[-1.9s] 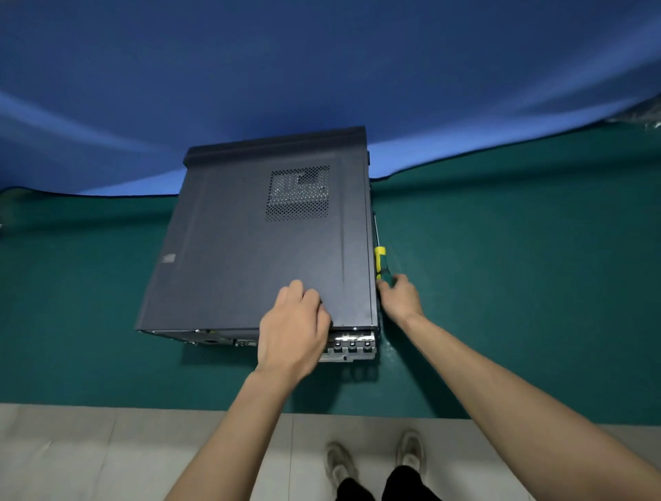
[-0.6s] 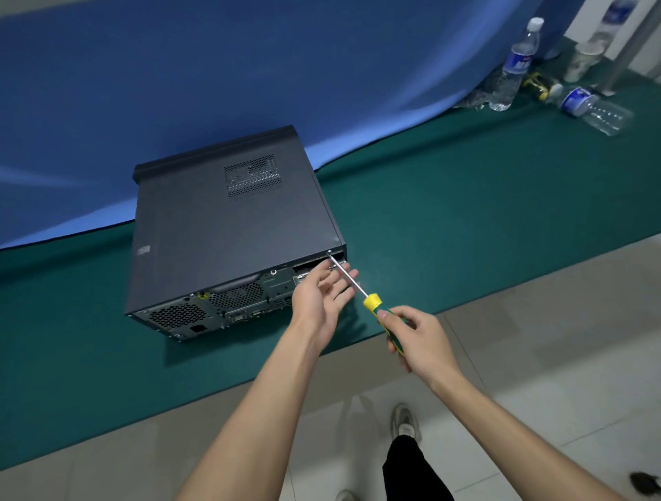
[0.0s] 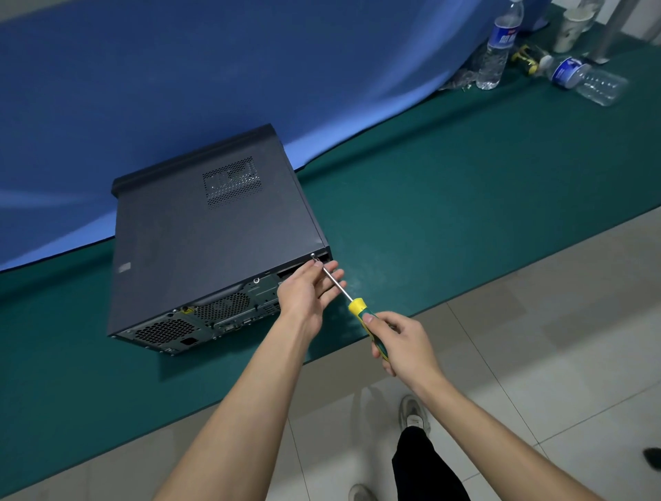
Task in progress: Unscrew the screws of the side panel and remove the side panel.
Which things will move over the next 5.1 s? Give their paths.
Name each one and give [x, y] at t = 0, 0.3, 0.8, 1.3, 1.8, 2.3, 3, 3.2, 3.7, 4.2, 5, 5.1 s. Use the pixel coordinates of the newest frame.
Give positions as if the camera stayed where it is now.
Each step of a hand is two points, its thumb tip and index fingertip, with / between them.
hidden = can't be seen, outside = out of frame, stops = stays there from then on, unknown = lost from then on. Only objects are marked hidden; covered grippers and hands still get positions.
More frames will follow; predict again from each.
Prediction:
green and yellow screwdriver: [358, 308] [358, 306] [339, 317] [334, 317] [323, 316] [328, 311] [337, 310] [343, 307] [342, 312] stops
left hand: [322, 264]/[321, 262] [322, 264]/[323, 262] [318, 263]/[324, 263] [321, 273]/[334, 284] [318, 278]/[331, 283] [323, 270]/[332, 281] [323, 269]/[337, 278] [324, 269]/[339, 277] [331, 270]/[340, 278] [329, 270]/[338, 279] stops
right hand: [365, 312]/[363, 331] [367, 311]/[360, 325] [345, 309]/[328, 352] [334, 309]/[320, 334] [318, 313]/[306, 335] [316, 314]/[318, 333] [322, 308]/[316, 329] [337, 303]/[331, 320] [326, 318]/[336, 323] [316, 311]/[324, 331] [319, 310]/[328, 324] [330, 306]/[324, 322]

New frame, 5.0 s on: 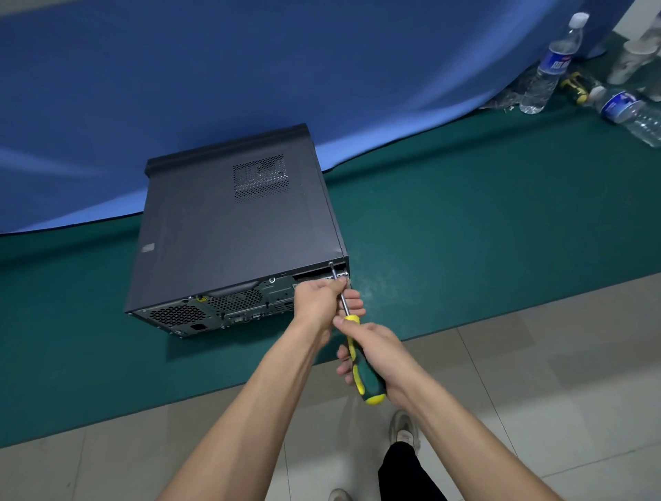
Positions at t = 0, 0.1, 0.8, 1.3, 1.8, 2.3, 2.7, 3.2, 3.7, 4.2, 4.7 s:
green and yellow screwdriver: [352, 323] [349, 326] [343, 326] [372, 320] [411, 228] [388, 181] [379, 181] [343, 198] [351, 201] [357, 182] [214, 313]
small silver screw: [332, 264] [331, 265] [331, 265] [333, 264] [349, 228] [365, 190] [359, 191] [345, 205] [334, 216] [334, 216] hidden
left hand: [345, 280]/[350, 291] [341, 279]/[352, 287] [338, 278]/[351, 287] [334, 265]/[341, 269] [356, 229]/[361, 237] [365, 191]/[361, 199] [309, 188]/[307, 198] [301, 199]/[302, 203] [300, 199]/[302, 204] [301, 199]/[314, 202] [195, 276]/[216, 280]
right hand: [330, 321]/[337, 336] [341, 319]/[333, 333] [340, 312]/[324, 336] [354, 319]/[370, 328] [389, 233]/[404, 240] [364, 191]/[367, 194] [361, 192]/[363, 192] [335, 202]/[337, 208] [344, 210]/[346, 211] [341, 174]/[339, 201] [203, 296]/[209, 340]

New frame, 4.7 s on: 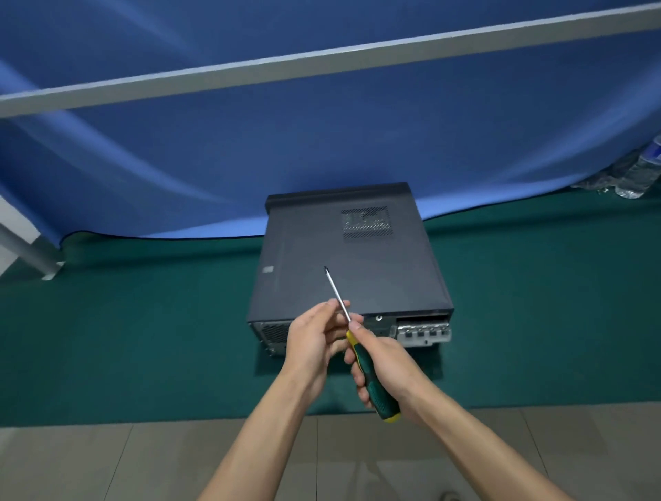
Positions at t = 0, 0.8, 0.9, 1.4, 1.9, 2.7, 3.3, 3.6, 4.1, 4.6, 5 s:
green and yellow screwdriver: [354, 338] [309, 386] [308, 384] [307, 384] [305, 384] [295, 385] stops
left hand: [335, 302]/[351, 308] [307, 339]/[308, 324] [307, 338]/[308, 323] [308, 339]/[307, 323] [306, 338]/[307, 322] [303, 336]/[311, 345] [310, 335]/[307, 343] stops
right hand: [347, 320]/[346, 361] [307, 370]/[297, 405] [307, 369]/[296, 404] [307, 370]/[294, 404] [308, 366]/[294, 400] [287, 383]/[285, 396] [281, 383]/[278, 392] [274, 385]/[281, 395] [273, 389]/[291, 397] [285, 390]/[280, 406] [280, 387]/[283, 404]

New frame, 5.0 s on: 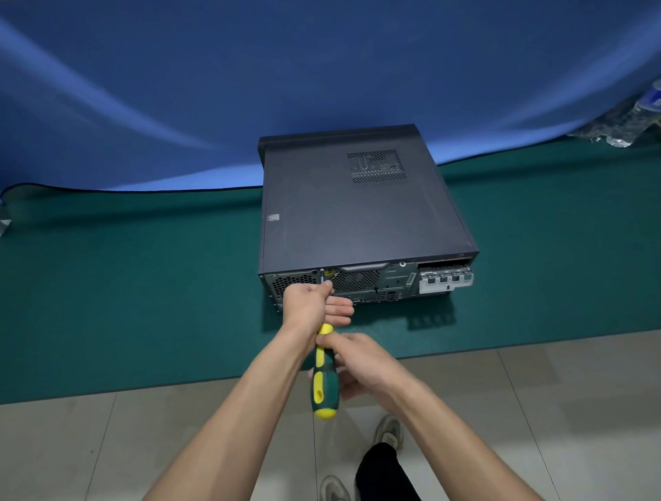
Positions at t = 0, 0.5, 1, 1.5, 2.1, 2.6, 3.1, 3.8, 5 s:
green and yellow screwdriver: [325, 333] [335, 332] [337, 334] [363, 329] [448, 217] [482, 187] [450, 215] [446, 226] hidden
small silver screw: [322, 273] [324, 277] [324, 275] [324, 273] [418, 215] [462, 178] [441, 208] [433, 217] [433, 217]
left hand: [329, 283]/[335, 295] [327, 278]/[339, 290] [327, 278]/[339, 282] [323, 273]/[331, 275] [416, 213]/[413, 214] [433, 174]/[433, 179] [408, 191]/[411, 185] [410, 189]/[411, 184] [343, 256]/[362, 276]
right hand: [311, 338]/[316, 356] [318, 332]/[310, 355] [325, 333]/[325, 350] [355, 336]/[363, 340] [420, 209]/[421, 219] [466, 178]/[470, 181] [444, 207]/[444, 212] [441, 217]/[449, 221] [389, 258]/[384, 273]

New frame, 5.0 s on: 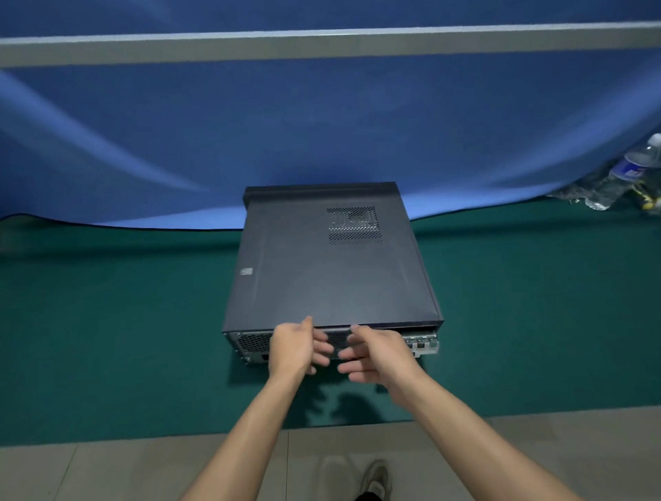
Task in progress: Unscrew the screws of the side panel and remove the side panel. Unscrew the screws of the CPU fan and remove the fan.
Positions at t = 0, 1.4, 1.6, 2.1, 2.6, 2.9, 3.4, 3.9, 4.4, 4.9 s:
dark gray computer side panel: [328, 258] [332, 251] [332, 245] [338, 242] [431, 267] [488, 255] [502, 252] [512, 267] [509, 284] [509, 290]
left hand: [308, 317]/[325, 340] [269, 296]/[295, 324] [194, 280]/[235, 288] [291, 292]/[297, 276] [369, 267]/[383, 254] [454, 252]/[468, 241] [484, 247]/[493, 242] [425, 255]/[430, 263] [420, 255]/[420, 263] [419, 257]/[423, 260]
right hand: [350, 326]/[344, 341] [329, 303]/[332, 318] [335, 290]/[336, 300] [390, 278]/[418, 313] [405, 231]/[347, 186] [447, 196]/[434, 208] [453, 207]/[466, 218] [453, 254]/[461, 265] [439, 292]/[434, 293] [418, 285]/[432, 292]

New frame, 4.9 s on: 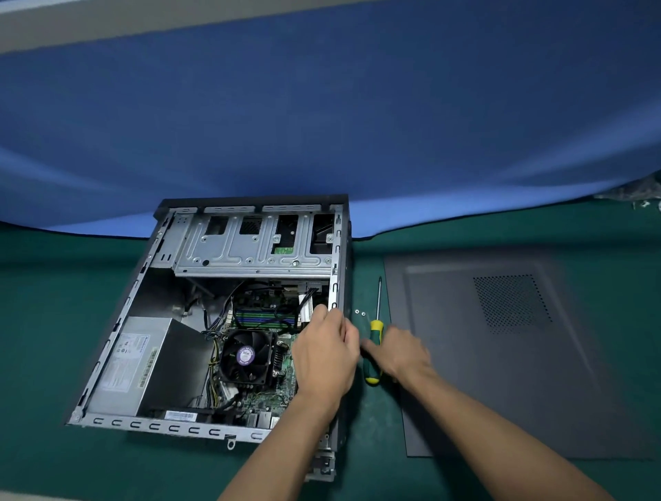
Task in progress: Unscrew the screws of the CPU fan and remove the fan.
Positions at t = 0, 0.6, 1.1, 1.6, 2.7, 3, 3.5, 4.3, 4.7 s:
green and yellow screwdriver: [376, 330] [383, 309] [323, 324] [280, 317] [286, 315] [283, 318] [256, 317] [268, 322] [262, 320]
left hand: [344, 322]/[338, 337] [372, 346]/[376, 297] [314, 335]/[308, 314] [262, 315]/[264, 316] [267, 318]/[268, 329] [265, 325]/[267, 332] [265, 314]/[268, 325] [263, 312]/[266, 331] [262, 311]/[265, 332]
right hand: [363, 338]/[384, 347] [391, 343]/[410, 335] [322, 297]/[347, 303] [267, 290]/[291, 292] [279, 285]/[292, 292] [275, 288]/[290, 295] [232, 267]/[257, 289] [239, 288]/[272, 286] [242, 297]/[254, 288]

